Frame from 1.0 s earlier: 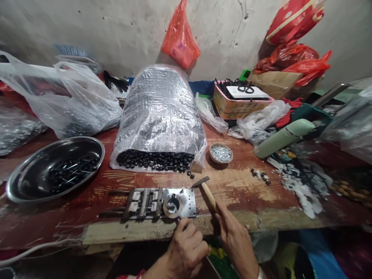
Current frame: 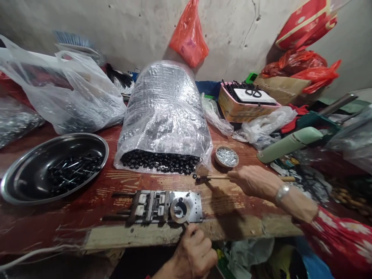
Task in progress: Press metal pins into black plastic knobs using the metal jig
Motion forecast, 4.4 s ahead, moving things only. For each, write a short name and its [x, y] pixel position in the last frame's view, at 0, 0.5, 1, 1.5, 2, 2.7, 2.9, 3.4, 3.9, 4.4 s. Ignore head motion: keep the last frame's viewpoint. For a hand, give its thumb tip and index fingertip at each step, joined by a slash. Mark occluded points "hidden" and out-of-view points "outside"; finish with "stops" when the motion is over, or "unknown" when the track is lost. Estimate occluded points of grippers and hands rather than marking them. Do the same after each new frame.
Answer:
small wooden-handled hammer: [235, 177] [236, 195] [238, 203] [229, 181] [230, 174] [233, 178] [233, 180] [234, 175] [237, 174] [237, 175]
right hand: [234, 178]/[233, 181] [245, 196]/[235, 196] [226, 200]/[222, 196] [238, 182]/[234, 189] [232, 166]/[238, 168] [224, 173]/[223, 182] [222, 175]/[221, 184] [228, 170]/[225, 183] [231, 168]/[228, 182] [235, 168]/[230, 182]

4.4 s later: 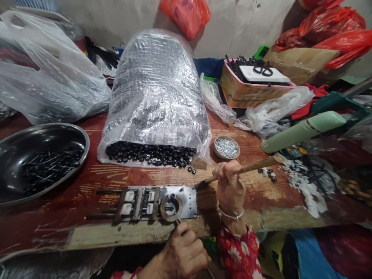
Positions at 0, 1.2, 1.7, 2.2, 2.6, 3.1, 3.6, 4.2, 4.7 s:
small wooden-handled hammer: [237, 171] [239, 170] [237, 170] [240, 218] [230, 238] [230, 228] [225, 224] [221, 220] [227, 215]
metal jig lever with cream handle: [201, 257] [201, 257] [203, 258] [203, 258] [205, 262] stops
right hand: [234, 164]/[228, 179] [235, 164]/[228, 179] [229, 165]/[225, 179] [223, 211]/[223, 203] [232, 230]/[226, 225] [231, 232]/[223, 227] [227, 225]/[223, 239] [222, 217]/[223, 232] [227, 211]/[228, 225]

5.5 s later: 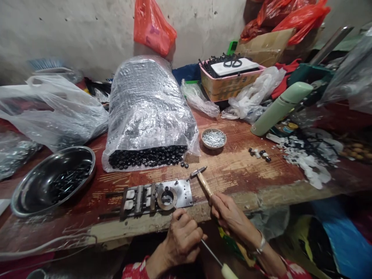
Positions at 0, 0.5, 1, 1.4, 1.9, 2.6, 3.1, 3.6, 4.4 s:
right hand: [211, 193]/[214, 207] [210, 194]/[213, 207] [205, 192]/[208, 205] [211, 195]/[213, 207] [210, 196]/[213, 207] [212, 193]/[214, 206] [209, 195]/[212, 209] [216, 206]/[212, 203] [215, 201]/[215, 202]

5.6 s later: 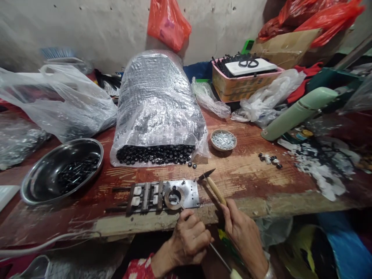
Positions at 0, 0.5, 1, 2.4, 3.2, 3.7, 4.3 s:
small wooden-handled hammer: [223, 203] [222, 195] [224, 193] [221, 179] [213, 175] [213, 171] [206, 163]
right hand: [224, 207]/[223, 208] [220, 195]/[225, 207] [223, 190]/[225, 200] [222, 180]/[225, 187] [214, 175]/[221, 179] [212, 170]/[219, 175] [206, 166]/[212, 169]

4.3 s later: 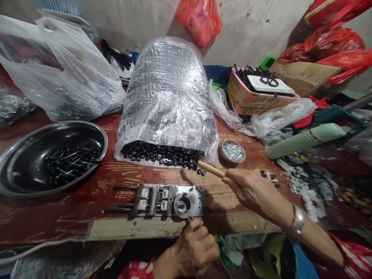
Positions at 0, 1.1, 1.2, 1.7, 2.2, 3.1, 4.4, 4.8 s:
small wooden-handled hammer: [224, 176] [208, 178] [208, 178] [230, 193] [240, 200] [234, 209] [235, 220] [236, 222]
right hand: [226, 180]/[228, 182] [204, 182]/[203, 180] [204, 181]/[204, 180] [230, 196]/[226, 196] [238, 205]/[231, 200] [231, 211]/[226, 214] [225, 217]/[223, 219] [232, 221]/[227, 215]

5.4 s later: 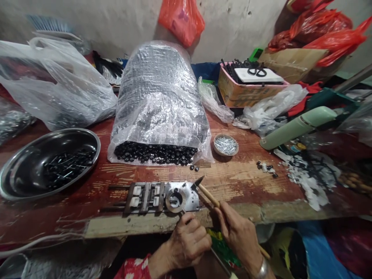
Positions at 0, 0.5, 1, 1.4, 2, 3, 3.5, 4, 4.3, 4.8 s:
small wooden-handled hammer: [224, 211] [223, 208] [243, 196] [244, 200] [246, 208] stops
metal jig lever with cream handle: [210, 249] [210, 247] [215, 245] [223, 230] [223, 202] [222, 183] stops
left hand: [204, 242]/[210, 240] [205, 241]/[210, 240] [207, 241]/[212, 236] [216, 240]/[220, 223] [209, 236]/[218, 218] [141, 206]/[135, 192] [142, 206]/[134, 193] [139, 208]/[132, 195] [129, 209]/[125, 195] [125, 196]/[126, 184]
right hand: [218, 210]/[216, 207] [218, 209]/[217, 203] [238, 193]/[240, 189] [239, 195]/[239, 191] [233, 205]/[230, 203] [210, 195]/[200, 182] [209, 195]/[200, 182] [224, 195]/[222, 188] [244, 192]/[243, 183] [237, 189]/[236, 179]

